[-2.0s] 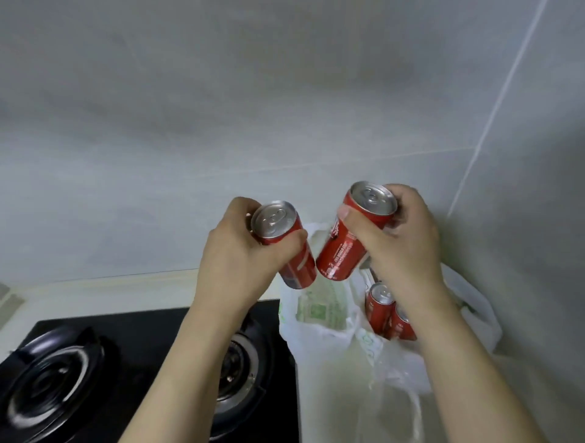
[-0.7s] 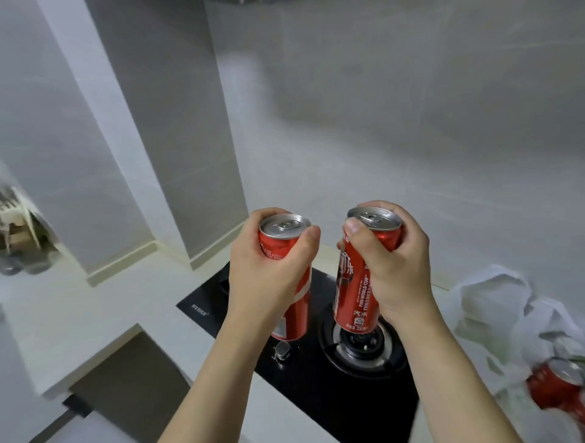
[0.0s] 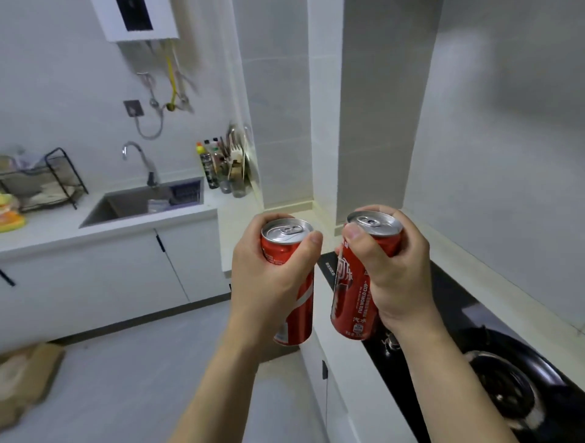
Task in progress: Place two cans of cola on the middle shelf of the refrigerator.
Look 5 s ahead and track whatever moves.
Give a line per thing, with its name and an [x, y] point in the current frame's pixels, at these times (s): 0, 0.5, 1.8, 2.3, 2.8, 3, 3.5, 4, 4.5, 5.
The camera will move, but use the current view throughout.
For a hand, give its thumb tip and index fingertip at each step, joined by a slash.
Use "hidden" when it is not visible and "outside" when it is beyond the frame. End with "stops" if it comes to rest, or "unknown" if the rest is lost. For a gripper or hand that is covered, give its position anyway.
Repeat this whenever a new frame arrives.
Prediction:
red cola can: [291, 281] [62, 342] hidden hidden hidden hidden hidden hidden hidden hidden
red cola can: [362, 276] [67, 332] hidden hidden hidden hidden hidden hidden hidden hidden
left hand: [322, 234]/[300, 219] [120, 274]/[104, 259] unknown
right hand: [346, 231]/[355, 215] [123, 264]/[154, 241] unknown

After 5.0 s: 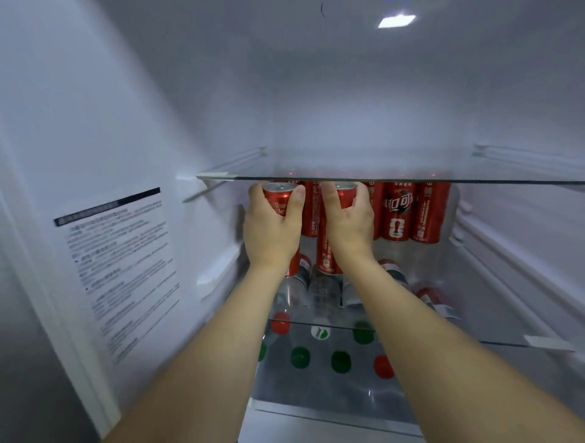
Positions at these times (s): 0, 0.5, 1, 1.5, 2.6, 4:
red cola can: [283, 228] [284, 214] [283, 208] [283, 208] [279, 214] [279, 214]
red cola can: [334, 228] [320, 216] [313, 210] [312, 209] [310, 216] [310, 216]
left hand: [298, 184]/[274, 183] [297, 176]/[271, 162] [293, 186]/[275, 174] [291, 187]/[275, 179] [304, 287]/[282, 238] unknown
right hand: [323, 180]/[334, 186] [322, 176]/[334, 163] [309, 188]/[326, 175] [312, 190]/[333, 174] [357, 317]/[377, 264] unknown

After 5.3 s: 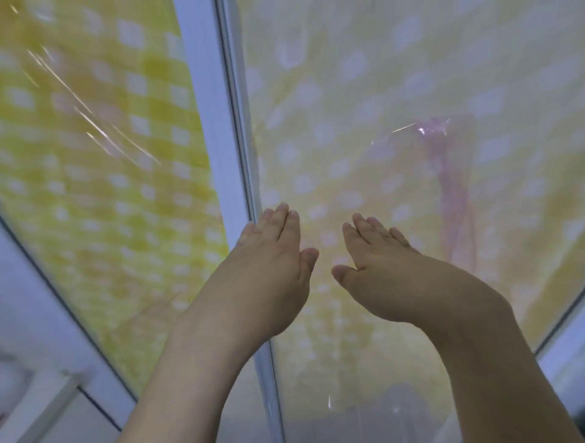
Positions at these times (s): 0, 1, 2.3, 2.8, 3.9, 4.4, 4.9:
left hand: [312, 241]/[294, 199] outside outside outside outside outside outside
right hand: [333, 256]/[342, 215] outside outside outside outside outside outside

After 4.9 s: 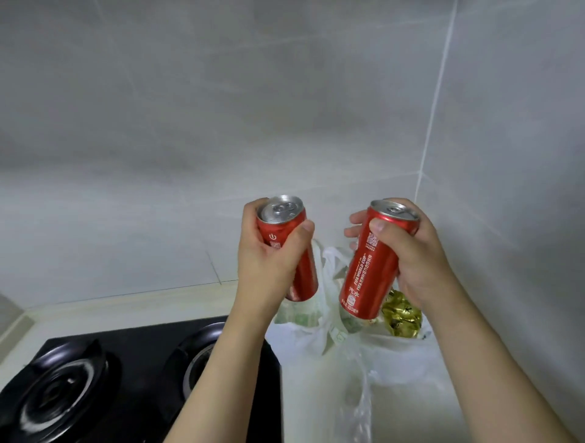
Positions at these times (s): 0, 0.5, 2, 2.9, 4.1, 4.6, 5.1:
red cola can: [290, 248] [256, 302] hidden hidden hidden hidden hidden
red cola can: [377, 260] [362, 293] hidden hidden hidden hidden hidden
left hand: [310, 224]/[286, 205] [282, 249]/[250, 235] unknown
right hand: [367, 227]/[371, 209] [329, 241]/[327, 231] unknown

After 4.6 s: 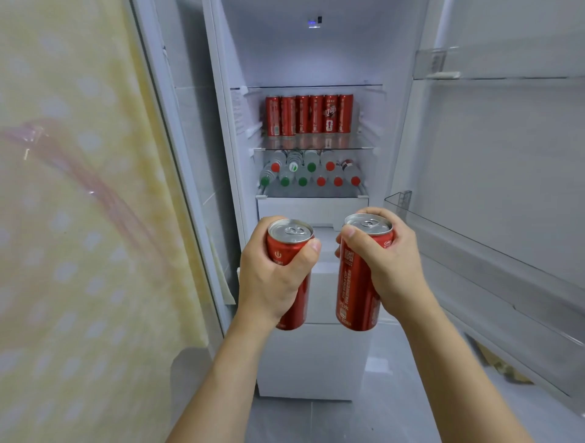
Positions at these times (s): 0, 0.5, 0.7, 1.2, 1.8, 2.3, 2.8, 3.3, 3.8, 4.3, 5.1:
red cola can: [291, 274] [289, 226] [275, 208] [280, 181] [293, 159] [285, 137] [289, 120] [294, 123] [300, 118] [301, 116] [303, 114]
red cola can: [362, 272] [343, 223] [322, 204] [320, 173] [330, 148] [316, 129] [316, 119] [319, 119] stops
left hand: [317, 239]/[301, 230] [311, 196]/[299, 188] [294, 178]/[284, 174] [296, 156]/[289, 154] [304, 135]/[298, 134] [293, 112]/[288, 112] [296, 97]/[290, 97] [303, 102]/[294, 101] [309, 100]/[297, 100] [310, 102]/[294, 99] [310, 112]/[292, 99]
right hand: [344, 232]/[351, 221] [330, 190]/[336, 184] [312, 174]/[318, 168] [312, 147]/[318, 145] [324, 126]/[327, 123] [312, 108]/[316, 106] [310, 96]/[317, 96] [314, 96]/[319, 100] [324, 95]/[322, 103] [323, 95]/[322, 102] [320, 97]/[325, 97]

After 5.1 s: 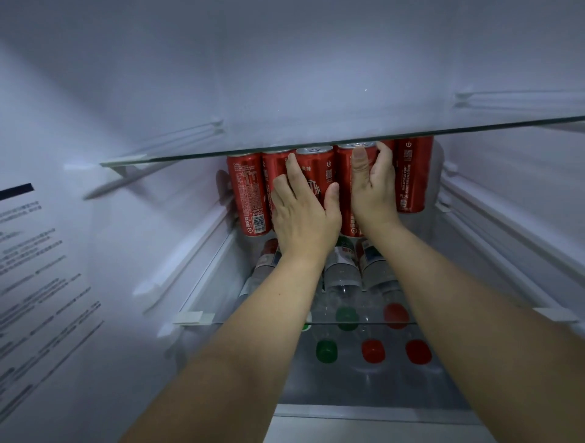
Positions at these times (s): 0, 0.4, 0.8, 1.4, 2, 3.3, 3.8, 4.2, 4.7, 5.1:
left hand: [333, 183]/[286, 155] [326, 192]/[296, 155] [324, 197]/[300, 157] [323, 195]/[302, 155] [298, 192]/[276, 156] [263, 438]/[237, 346] outside outside unknown
right hand: [361, 148]/[367, 141] [356, 151]/[369, 141] [352, 155]/[368, 140] [351, 158]/[370, 142] [381, 197]/[402, 177] outside/[313, 362] outside/[248, 405] outside unknown

